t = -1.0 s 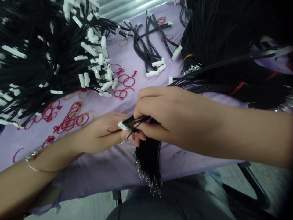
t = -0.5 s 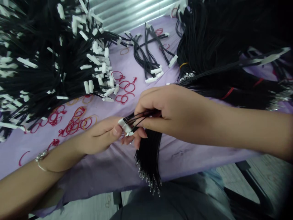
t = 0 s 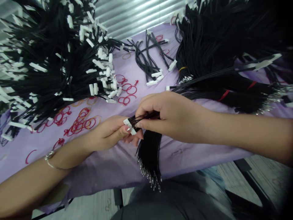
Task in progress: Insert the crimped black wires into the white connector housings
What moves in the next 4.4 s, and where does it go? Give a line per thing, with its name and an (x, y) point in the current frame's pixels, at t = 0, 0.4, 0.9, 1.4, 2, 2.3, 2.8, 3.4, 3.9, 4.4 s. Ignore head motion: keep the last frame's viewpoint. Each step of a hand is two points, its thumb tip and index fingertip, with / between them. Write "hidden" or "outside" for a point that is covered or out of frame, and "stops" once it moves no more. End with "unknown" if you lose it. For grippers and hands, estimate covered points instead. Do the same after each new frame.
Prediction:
black wire harness with white connectors: (199, 79) (205, 76) (149, 109) (137, 116) (202, 72) (197, 74) (206, 72) (197, 78) (197, 79) (190, 77)
left hand: (133, 129)/(141, 140) (135, 132)/(139, 143) (133, 129)/(138, 142) (128, 122)/(137, 135) (123, 112)/(132, 128) (122, 110)/(130, 128) (124, 114)/(127, 134) (126, 119)/(131, 138) (129, 120)/(133, 137) (117, 98)/(118, 114)
right hand: (138, 123)/(143, 133) (139, 126)/(141, 131) (142, 89)/(132, 84) (141, 118)/(142, 114) (136, 118)/(155, 116) (138, 114)/(148, 120) (140, 105)/(141, 112) (141, 111)/(144, 115) (141, 114)/(145, 119) (131, 115)/(130, 121)

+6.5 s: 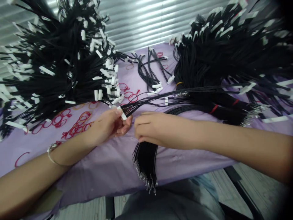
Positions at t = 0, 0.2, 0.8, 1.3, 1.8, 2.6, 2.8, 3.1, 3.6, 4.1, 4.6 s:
crimped black wires: hidden hidden hidden hidden hidden hidden hidden (132, 143) (133, 126) (141, 121) (139, 120)
left hand: (125, 107)/(129, 123) (124, 111)/(130, 125) (126, 110)/(130, 126) (129, 116)/(133, 132) (130, 118)/(133, 133) unknown
right hand: (139, 141)/(141, 142) (139, 150)/(139, 147) (137, 148)/(137, 147) (142, 117)/(142, 121) (139, 119)/(141, 123) (133, 122)/(134, 129) (132, 144)/(134, 141) (133, 139)/(135, 141) (138, 124)/(141, 130) (144, 120)/(148, 124) (142, 120)/(146, 124)

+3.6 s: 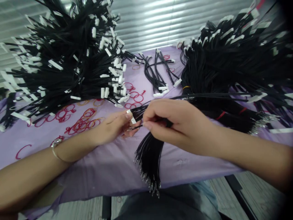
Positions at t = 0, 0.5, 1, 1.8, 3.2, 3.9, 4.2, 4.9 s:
black wire harness with white connectors: (192, 95) (195, 96) (195, 97) (211, 96) (194, 99) (194, 96) (192, 97) (189, 97)
crimped black wires: (141, 126) (147, 121) (145, 121) (148, 106) hidden hidden hidden hidden
crimped black wires: hidden hidden hidden hidden (138, 143) (151, 120) (150, 122) (147, 124)
left hand: (136, 113)/(136, 128) (137, 118)/(140, 134) (135, 117)/(138, 133) (135, 111)/(140, 127) (131, 111)/(133, 106) (140, 120)/(142, 120) (140, 123)/(146, 121) (143, 124)/(147, 124)
right hand: (147, 125)/(149, 131) (151, 121)/(154, 126) (148, 121)/(152, 125) (151, 109)/(148, 114) (145, 140)/(146, 145) (155, 123)/(162, 128) (153, 125)/(160, 131) (151, 125)/(155, 130)

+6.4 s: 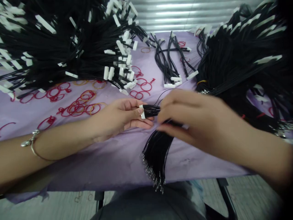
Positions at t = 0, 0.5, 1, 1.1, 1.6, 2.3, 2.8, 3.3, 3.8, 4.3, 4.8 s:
black wire harness with white connectors: (213, 92) (209, 96) (207, 95) (208, 95) (211, 92) (207, 92) (204, 93) (207, 94) (208, 94) (210, 96) (207, 95)
crimped black wires: hidden hidden (144, 133) (143, 129) (154, 110) (152, 111) (151, 112) (148, 113) (148, 113) (147, 115) hidden
left hand: (150, 111)/(152, 112) (147, 110)/(147, 109) (148, 109)/(147, 109) (148, 109)/(147, 109) (148, 109)/(148, 109) (149, 109)/(149, 110) (148, 110)/(148, 111) (149, 113)/(150, 115) (149, 115)/(149, 115) (149, 116)/(149, 116) (141, 104)/(142, 103)
right hand: (160, 125)/(158, 123) (155, 143)/(152, 146) (150, 131)/(148, 136) (150, 128)/(149, 135) (159, 112)/(162, 118) (159, 112)/(160, 117) (155, 114)/(157, 120) (152, 114)/(154, 122) (151, 114)/(154, 123) (150, 116)/(152, 123) (154, 133)/(151, 134)

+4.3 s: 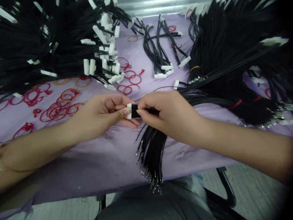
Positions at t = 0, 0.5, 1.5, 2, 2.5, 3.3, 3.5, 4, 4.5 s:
black wire harness with white connectors: (204, 82) (199, 81) (207, 74) (204, 76) (222, 65) (212, 76) (216, 74) (212, 73) (208, 77)
crimped black wires: hidden hidden (141, 103) (139, 107) (142, 96) (137, 106) (138, 105) (137, 106) (135, 108)
left hand: (139, 112)/(139, 112) (129, 99)/(130, 98) (134, 105)/(144, 104) (136, 108)/(144, 107) (135, 103)/(142, 101) (136, 110)/(142, 116) (138, 110)/(142, 119) (135, 111)/(141, 117) (136, 110)/(142, 115)
right hand: (140, 112)/(143, 119) (146, 130)/(143, 131) (145, 104)/(149, 111) (142, 106)/(148, 116) (149, 95)/(145, 99) (145, 103)/(141, 110) (145, 106)/(139, 112) (139, 108)/(138, 109) (137, 108)/(139, 112)

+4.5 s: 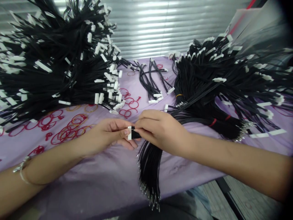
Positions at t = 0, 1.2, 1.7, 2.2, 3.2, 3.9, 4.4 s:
black wire harness with white connectors: (183, 108) (165, 115) (193, 71) (243, 39) hidden hidden hidden
black wire harness with white connectors: hidden hidden hidden hidden (173, 49) (183, 98) (195, 102)
left hand: (135, 132)/(141, 135) (126, 114)/(128, 113) (147, 176)/(155, 145) (146, 181)/(157, 148) (142, 168)/(151, 153) (114, 127)/(130, 110) (133, 144)/(131, 148)
right hand: (136, 130)/(138, 133) (165, 114)/(156, 112) (193, 73)/(189, 77) (239, 23)/(250, 29) (156, 41)/(165, 55) (197, 97)/(207, 92) (211, 81)/(232, 85)

